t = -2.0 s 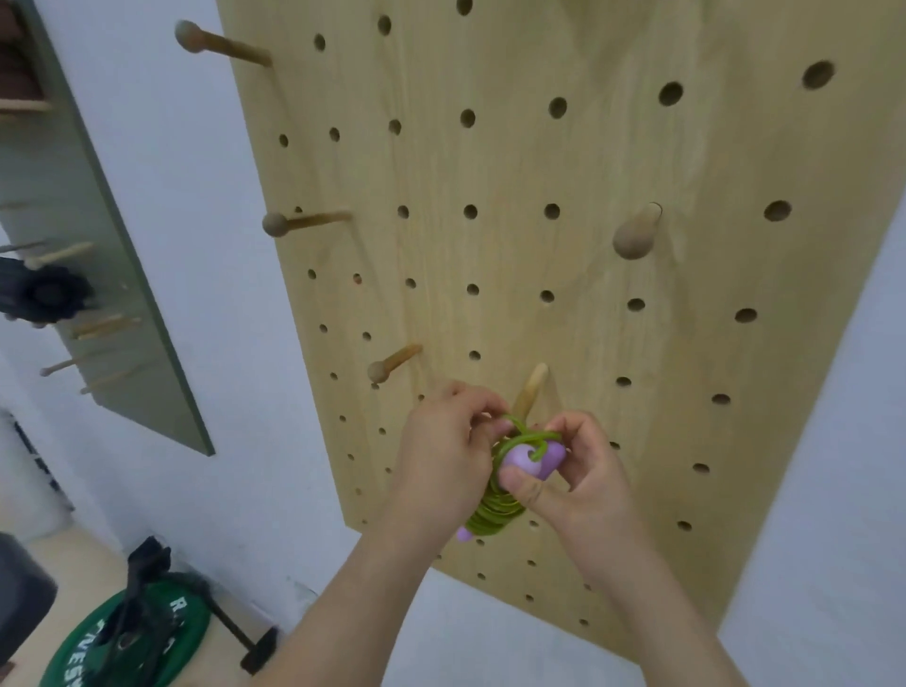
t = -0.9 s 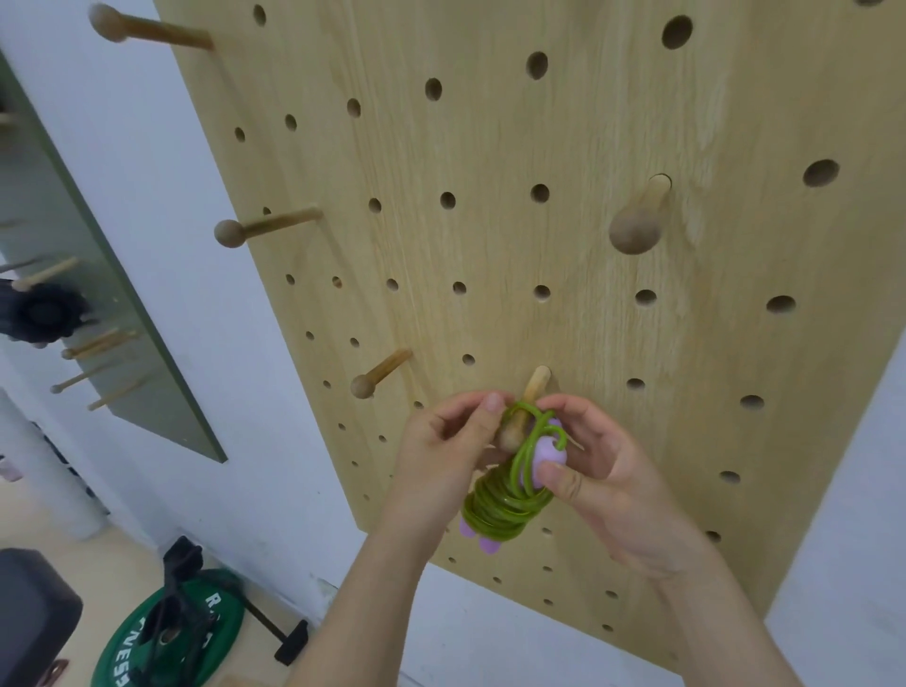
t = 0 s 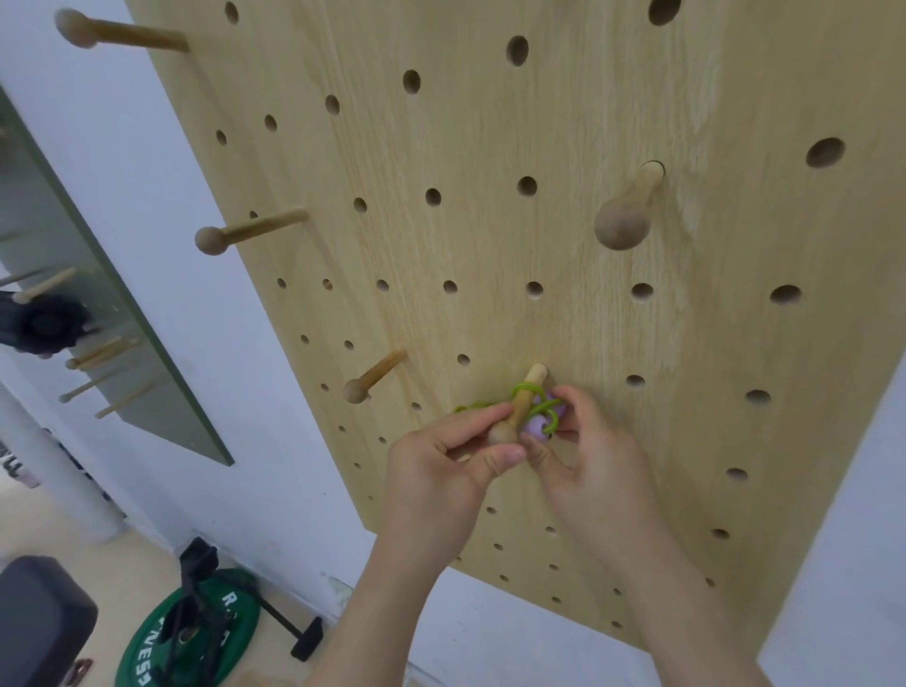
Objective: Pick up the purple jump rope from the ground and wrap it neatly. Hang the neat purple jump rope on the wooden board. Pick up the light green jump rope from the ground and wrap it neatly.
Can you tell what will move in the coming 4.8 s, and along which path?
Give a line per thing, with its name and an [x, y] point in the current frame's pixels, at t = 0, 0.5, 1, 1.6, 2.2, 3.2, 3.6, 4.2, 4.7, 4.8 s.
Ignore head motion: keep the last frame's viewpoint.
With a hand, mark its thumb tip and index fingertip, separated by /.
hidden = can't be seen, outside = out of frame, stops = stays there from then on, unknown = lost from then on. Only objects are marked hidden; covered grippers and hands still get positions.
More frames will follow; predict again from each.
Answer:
green jump rope with purple handles: [539, 415] [543, 436] [534, 431] [534, 431] hidden hidden hidden hidden hidden hidden
left hand: [523, 452]/[515, 406] [529, 461]/[517, 410] [469, 488]/[475, 474] outside outside outside outside outside outside outside
right hand: [515, 436]/[545, 388] [520, 476]/[566, 373] [571, 529]/[579, 546] outside outside outside outside outside outside outside

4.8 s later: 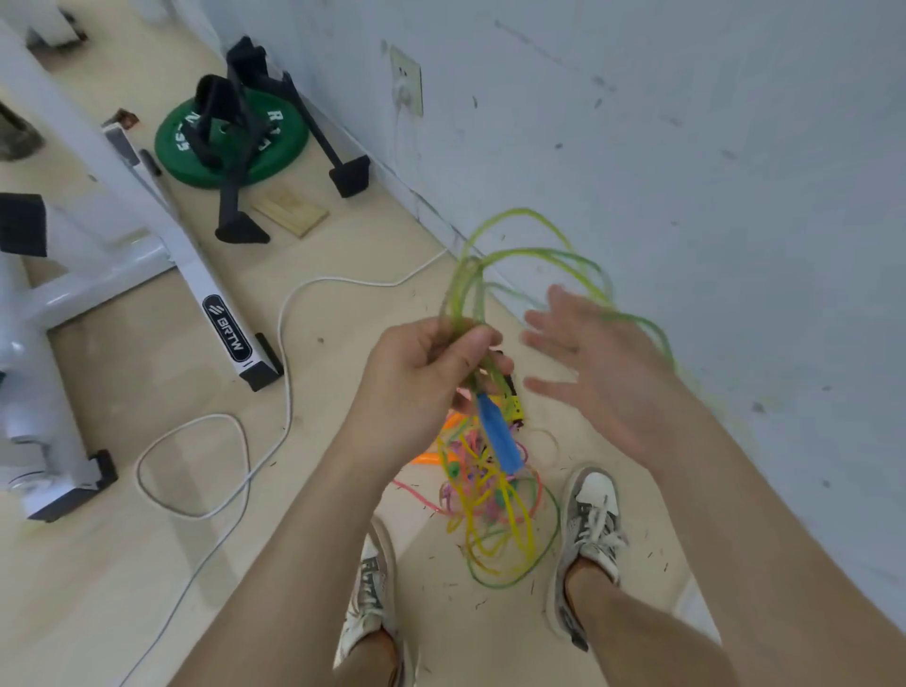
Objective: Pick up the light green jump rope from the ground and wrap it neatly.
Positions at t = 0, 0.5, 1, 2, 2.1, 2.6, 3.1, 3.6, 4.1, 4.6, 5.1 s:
light green jump rope with green handles: [503, 255] [465, 312] [492, 330] [486, 366] [498, 400] [505, 352] hidden hidden hidden hidden hidden
green jump rope with blue handle: [497, 429] [542, 403] [519, 403] [467, 441] [469, 443] [380, 525] outside hidden hidden hidden hidden
left hand: [479, 332]/[499, 348] [432, 295]/[455, 328] [420, 308]/[426, 329] [465, 340]/[465, 309] [504, 361]/[497, 376] [541, 319]/[529, 352] outside unknown
right hand: [545, 293]/[529, 301] [500, 353]/[486, 376] [516, 354]/[494, 357] [489, 370]/[478, 375] [494, 366]/[482, 373] [473, 388]/[452, 353] unknown

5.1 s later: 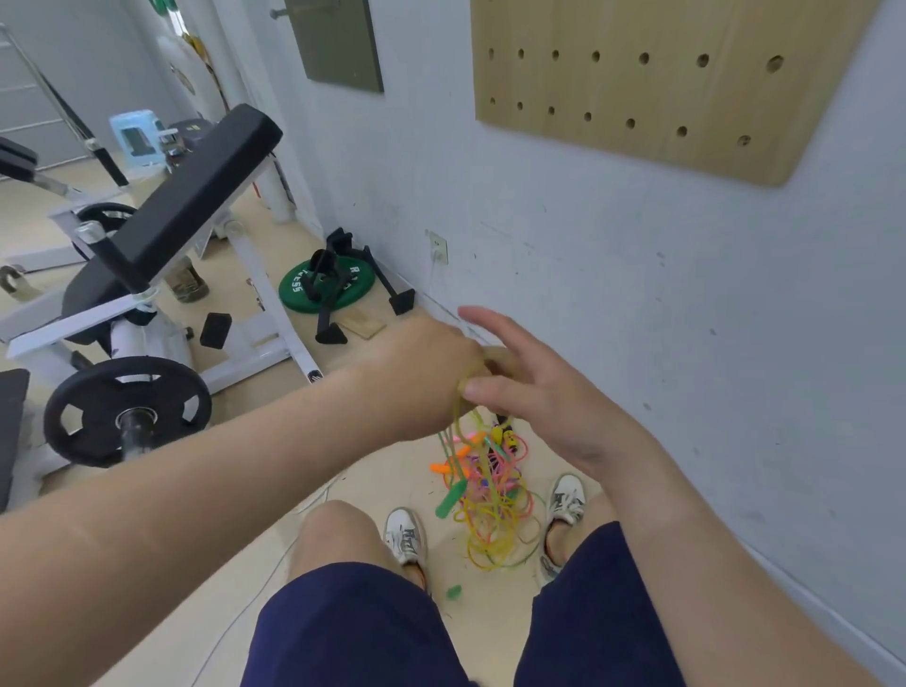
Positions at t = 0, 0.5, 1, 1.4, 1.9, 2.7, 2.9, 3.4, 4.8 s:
light green jump rope with green handles: [464, 404] [449, 351] [499, 350] [591, 381] [569, 380] [485, 434] [487, 429] [568, 405] [575, 549]
green jump rope with blue handle: [450, 475] [393, 398] [432, 428] [389, 379] [380, 506] stops
left hand: [452, 372]/[459, 379] [427, 307]/[429, 330] [463, 356]/[483, 350] [330, 224]/[355, 214] [395, 399]/[420, 353] [477, 232]/[483, 249] [428, 173]/[434, 180] [510, 524]/[551, 478] [331, 289]/[359, 281]
right hand: [463, 391]/[451, 313] [600, 415]/[563, 414] [493, 353]/[471, 370] [637, 396]/[621, 384] [571, 333]/[542, 328] [449, 437]/[432, 462] [468, 479]/[471, 525] [568, 276]/[577, 318] [538, 430]/[504, 444]

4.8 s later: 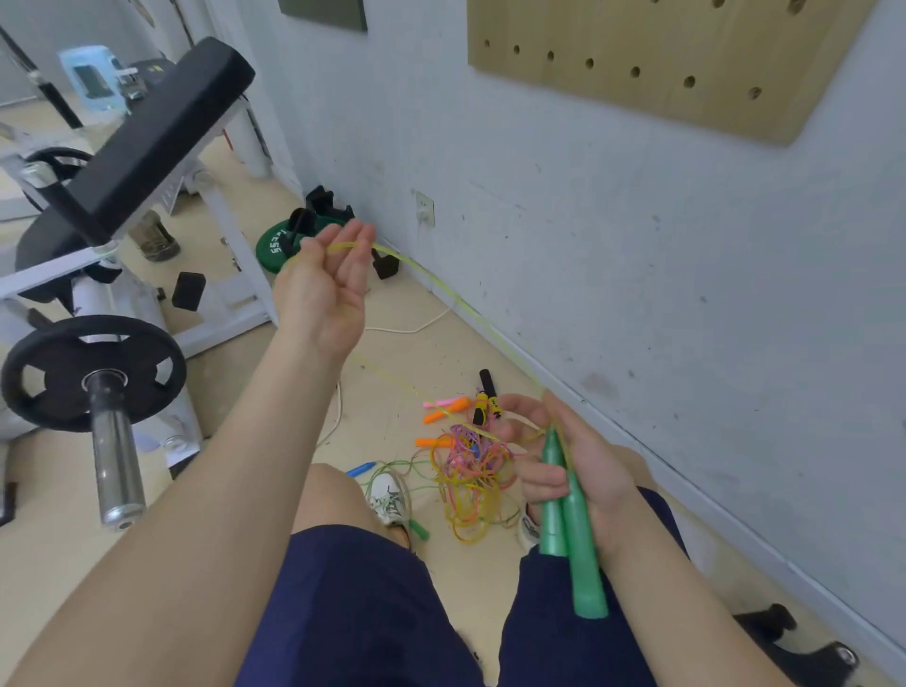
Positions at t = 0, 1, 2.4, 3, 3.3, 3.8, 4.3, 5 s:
light green jump rope with green handles: [566, 510] [489, 441] [488, 459] [503, 416] [523, 409] [557, 371] [523, 385] [517, 419]
left hand: [312, 241]/[343, 232] [477, 427]/[495, 435] [471, 387]/[492, 398] [482, 363]/[498, 368] [480, 322]/[480, 342] [513, 358]/[529, 394] [495, 401]/[506, 416] [537, 404]/[513, 393]
right hand: [532, 392]/[496, 406] [473, 368]/[482, 400] [466, 417]/[473, 347] [480, 413]/[487, 444] [507, 405]/[505, 439] [524, 385]/[539, 398] [509, 433]/[532, 410] [496, 440]/[544, 456]

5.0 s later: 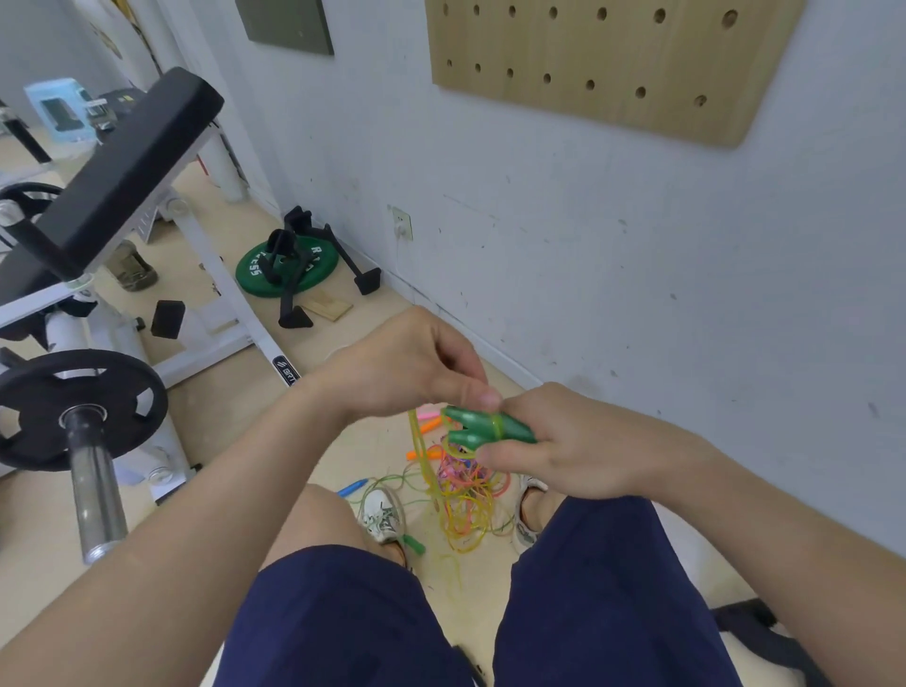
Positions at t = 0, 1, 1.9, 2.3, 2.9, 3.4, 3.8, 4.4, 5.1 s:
light green jump rope with green handles: [488, 428] [508, 400] [475, 417] [468, 426] [473, 390] [500, 364] [484, 388] [473, 429] [499, 339]
left hand: [506, 412]/[483, 402] [500, 394]/[486, 394] [514, 393]/[488, 383] [500, 388]/[472, 406] [472, 362]/[479, 392] [480, 384]/[497, 378] [456, 399]/[452, 430] [465, 378]/[463, 383] [480, 355]/[497, 359]
right hand: [470, 449]/[517, 461] [495, 395]/[497, 412] [463, 451]/[508, 440] [456, 474]/[502, 455] [448, 423]/[482, 436] [477, 392]/[497, 417] [459, 416]/[486, 433] [468, 456]/[511, 443] [482, 394]/[509, 387]

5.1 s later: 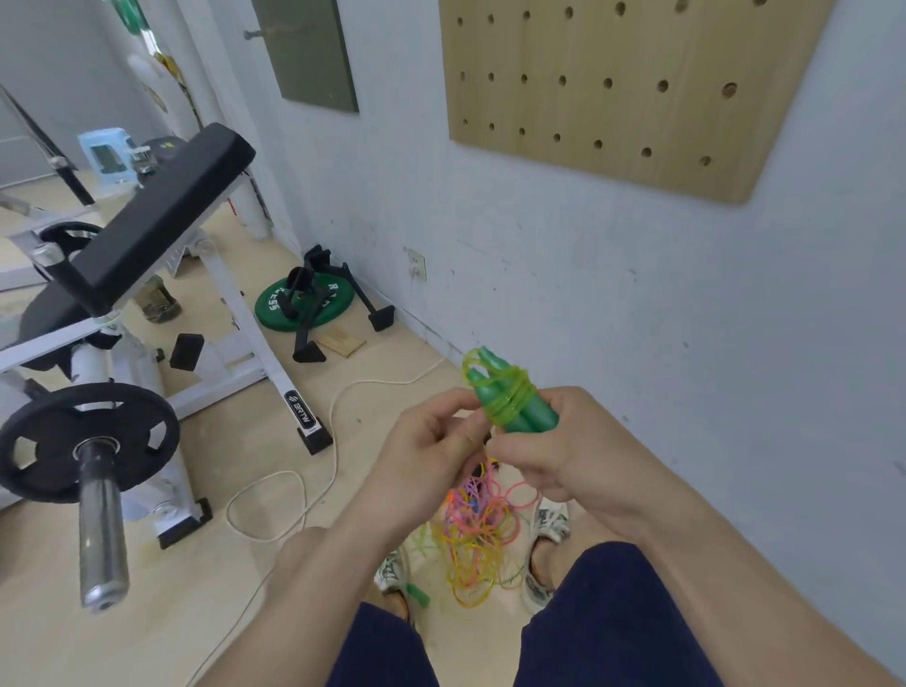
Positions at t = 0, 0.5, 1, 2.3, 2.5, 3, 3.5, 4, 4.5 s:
light green jump rope with green handles: [507, 394] [492, 412] [502, 412] [442, 358] [452, 353] [448, 357] [452, 363] [463, 362] [450, 436]
left hand: [488, 408]/[504, 412] [476, 425]/[492, 449] [489, 450]/[480, 460] [452, 361]/[438, 367] [447, 368]/[449, 363] [449, 364]/[446, 377] [455, 358]/[446, 384] [455, 376]/[456, 386] [456, 424]/[461, 416]
right hand: [489, 449]/[515, 445] [475, 470]/[490, 485] [502, 455]/[523, 458] [441, 390]/[455, 374] [445, 385]/[457, 376] [443, 390]/[452, 382] [450, 391]/[455, 391] [456, 392]/[465, 383] [474, 448]/[474, 432]

